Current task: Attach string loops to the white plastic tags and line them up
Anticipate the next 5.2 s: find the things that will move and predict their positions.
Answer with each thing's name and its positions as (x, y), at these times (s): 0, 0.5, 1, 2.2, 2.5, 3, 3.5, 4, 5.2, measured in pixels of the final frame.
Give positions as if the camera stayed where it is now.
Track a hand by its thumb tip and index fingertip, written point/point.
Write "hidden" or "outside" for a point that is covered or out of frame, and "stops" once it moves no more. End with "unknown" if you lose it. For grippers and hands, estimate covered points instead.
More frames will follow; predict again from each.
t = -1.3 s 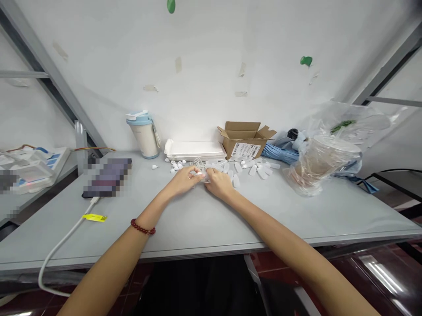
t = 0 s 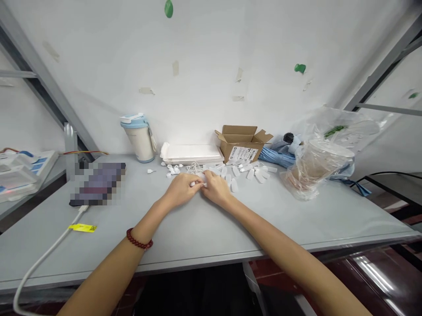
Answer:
bunch of translucent plastic tags: (202, 177) (202, 179) (204, 179) (204, 177) (204, 178) (205, 177) (210, 172) (210, 171) (211, 169)
handful of small white caps: (193, 183) (187, 178) (195, 182) (195, 183) (193, 182) (194, 182) (172, 174) stops
left hand: (202, 183)/(203, 188) (199, 179)/(197, 181) (204, 184)/(201, 184) (208, 184)/(199, 189) (207, 182)/(203, 185) (207, 182)/(201, 185) (178, 160)/(179, 165) (172, 163)/(173, 165) (169, 160)/(173, 164)
right hand: (202, 184)/(203, 177) (206, 184)/(204, 176) (207, 184)/(205, 176) (206, 183)/(206, 176) (206, 182)/(206, 177) (207, 182)/(207, 177) (211, 178)/(212, 172) (211, 177)/(212, 172) (210, 175)/(213, 171)

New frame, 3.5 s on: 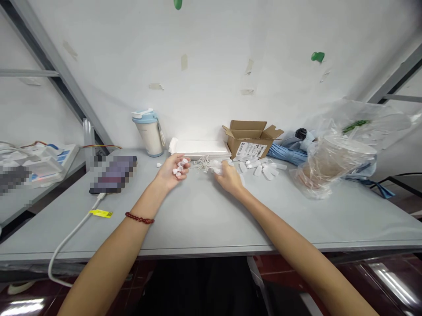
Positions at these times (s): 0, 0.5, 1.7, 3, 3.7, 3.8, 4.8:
bunch of translucent plastic tags: (216, 168) (217, 167) (218, 164) (215, 169) (219, 167) (216, 168) (233, 152)
bunch of white string loops: (200, 163) (200, 163) (200, 163) (202, 166) (204, 172) (201, 171) (199, 168)
left hand: (186, 155)/(186, 160) (180, 158)/(180, 160) (176, 155)/(180, 159) (205, 168)/(200, 153) (207, 177)/(199, 179) (204, 173)/(195, 176) unknown
right hand: (217, 174)/(219, 168) (217, 173)/(219, 168) (216, 171)/(220, 167) (218, 173)/(215, 165) (222, 169)/(214, 162) (219, 173)/(212, 166) (230, 155)/(230, 147)

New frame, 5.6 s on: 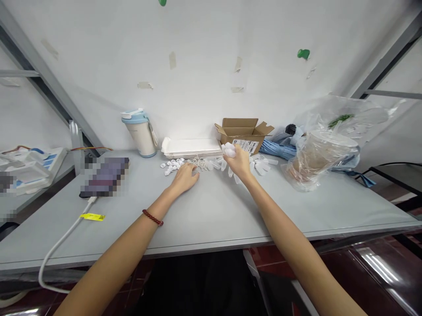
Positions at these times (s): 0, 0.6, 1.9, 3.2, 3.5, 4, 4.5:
bunch of translucent plastic tags: (229, 150) (232, 150) (229, 158) (229, 165) stops
bunch of white string loops: (197, 165) (207, 162) stops
single white plastic tag: hidden hidden hidden (263, 177) (263, 178) (259, 190) (282, 207)
left hand: (197, 173)/(197, 170) (202, 168)/(201, 159) (209, 172)/(209, 162) (206, 173)/(204, 162) (216, 175)/(221, 164) (228, 180)/(227, 167) (228, 185)/(220, 172)
right hand: (227, 155)/(228, 151) (228, 155)/(231, 151) (224, 160)/(230, 154) (261, 165)/(263, 163) (262, 177)/(266, 173) (258, 180)/(262, 179) (268, 188)/(282, 192)

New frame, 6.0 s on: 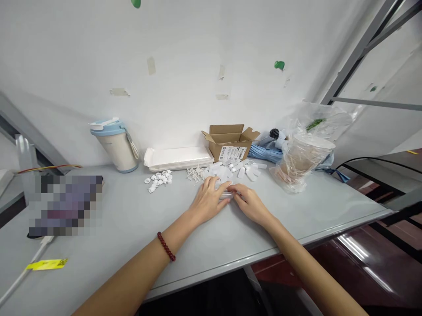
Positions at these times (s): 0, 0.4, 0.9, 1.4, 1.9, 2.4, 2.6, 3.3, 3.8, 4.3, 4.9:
bunch of white-capped plastic tags: (249, 170) (250, 170) (251, 172) (249, 173) (246, 170) (249, 171) (249, 171) (255, 164) (206, 167) (196, 173) (185, 186)
left hand: (228, 199)/(229, 183) (224, 196)/(227, 188) (223, 196)/(227, 188) (222, 196)/(226, 188) (222, 196)/(226, 187) (222, 196)/(225, 187) (222, 196)/(225, 187) (223, 193)/(224, 181) (208, 187)/(201, 199) (196, 188)/(190, 200) (183, 195)/(177, 200)
right hand: (235, 193)/(226, 190) (255, 173)/(248, 169) (254, 174)/(247, 167) (252, 173)/(252, 171) (238, 171)/(248, 173) (241, 177)/(251, 170) (245, 176)/(251, 170) (247, 167)/(247, 161) (200, 166)/(205, 163) (193, 176)/(196, 176) (178, 202)/(184, 178)

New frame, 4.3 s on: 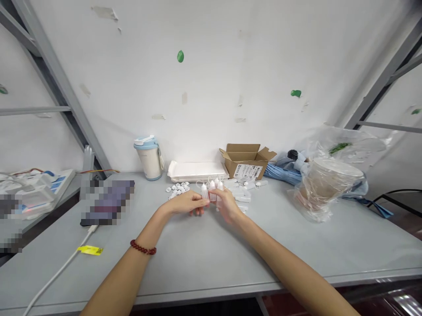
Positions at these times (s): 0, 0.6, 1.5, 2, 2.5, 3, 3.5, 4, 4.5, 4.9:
bunch of white-capped plastic tags: (214, 188) (202, 198) (206, 197) stops
left hand: (212, 202)/(205, 212) (199, 207)/(194, 210) (203, 205)/(202, 198) (202, 193)/(202, 195) (201, 192)/(200, 196) (206, 188)/(203, 193) (203, 185)/(202, 191) (207, 195)/(206, 201) (211, 193)/(212, 192) (210, 194)/(208, 198)
right hand: (210, 190)/(212, 190) (194, 212)/(201, 191) (196, 209)/(201, 193) (202, 205)/(204, 194) (205, 205)/(204, 194) stops

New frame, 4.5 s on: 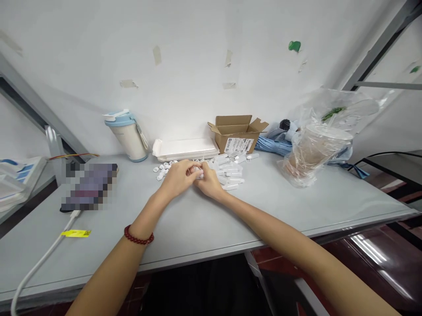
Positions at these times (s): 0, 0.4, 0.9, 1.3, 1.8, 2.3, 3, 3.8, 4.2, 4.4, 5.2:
left hand: (199, 169)/(200, 168) (199, 171)/(197, 175) (192, 161)/(190, 167) (197, 169)/(196, 174) (185, 156)/(186, 165) (191, 173)/(194, 175) (188, 169)/(180, 177) (191, 173)/(185, 178) (189, 173)/(188, 176) (188, 174)/(184, 180) (183, 163)/(182, 163)

